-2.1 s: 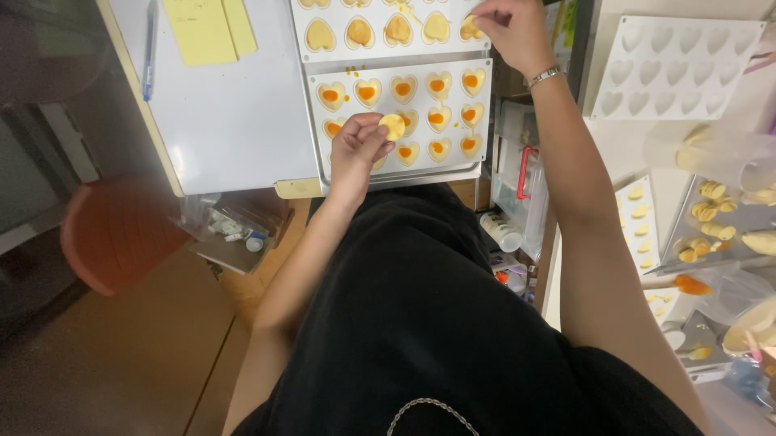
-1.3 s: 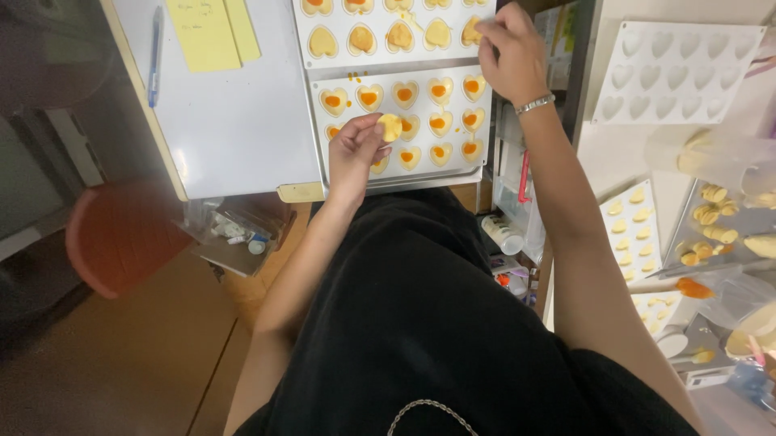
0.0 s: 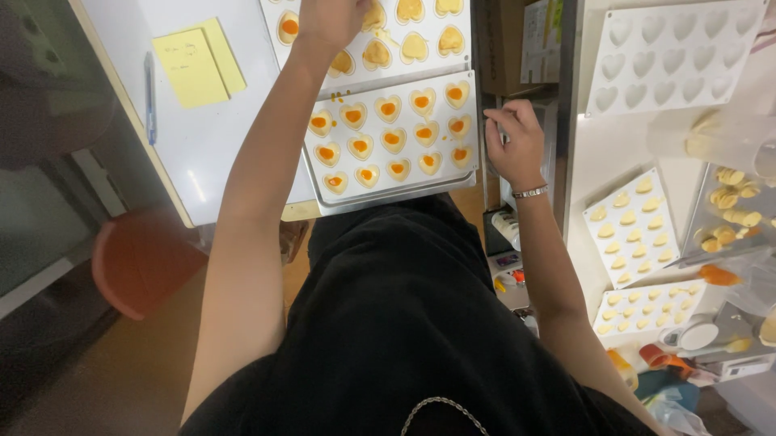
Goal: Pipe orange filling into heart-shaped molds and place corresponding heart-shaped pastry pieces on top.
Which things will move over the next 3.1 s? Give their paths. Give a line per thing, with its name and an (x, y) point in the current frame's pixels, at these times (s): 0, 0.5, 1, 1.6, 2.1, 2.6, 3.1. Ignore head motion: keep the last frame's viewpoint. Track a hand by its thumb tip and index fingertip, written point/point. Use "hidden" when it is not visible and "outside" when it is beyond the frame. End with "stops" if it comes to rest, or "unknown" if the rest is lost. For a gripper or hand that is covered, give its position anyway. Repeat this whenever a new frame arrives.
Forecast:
right hand: (490, 122)/(489, 114) (498, 130)/(496, 122) (503, 139)/(502, 131) (536, 179)/(539, 172) (695, 231)/(695, 232) unknown

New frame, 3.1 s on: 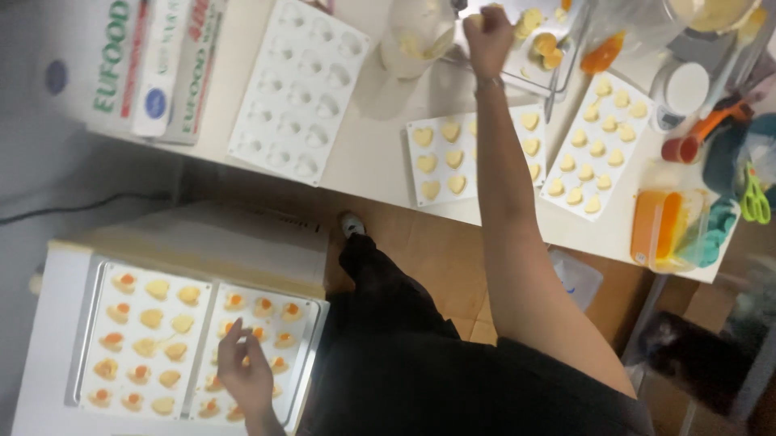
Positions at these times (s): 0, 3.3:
small yellow pastry piece: (475, 22) outside
left hand: (249, 338)/(239, 321) outside

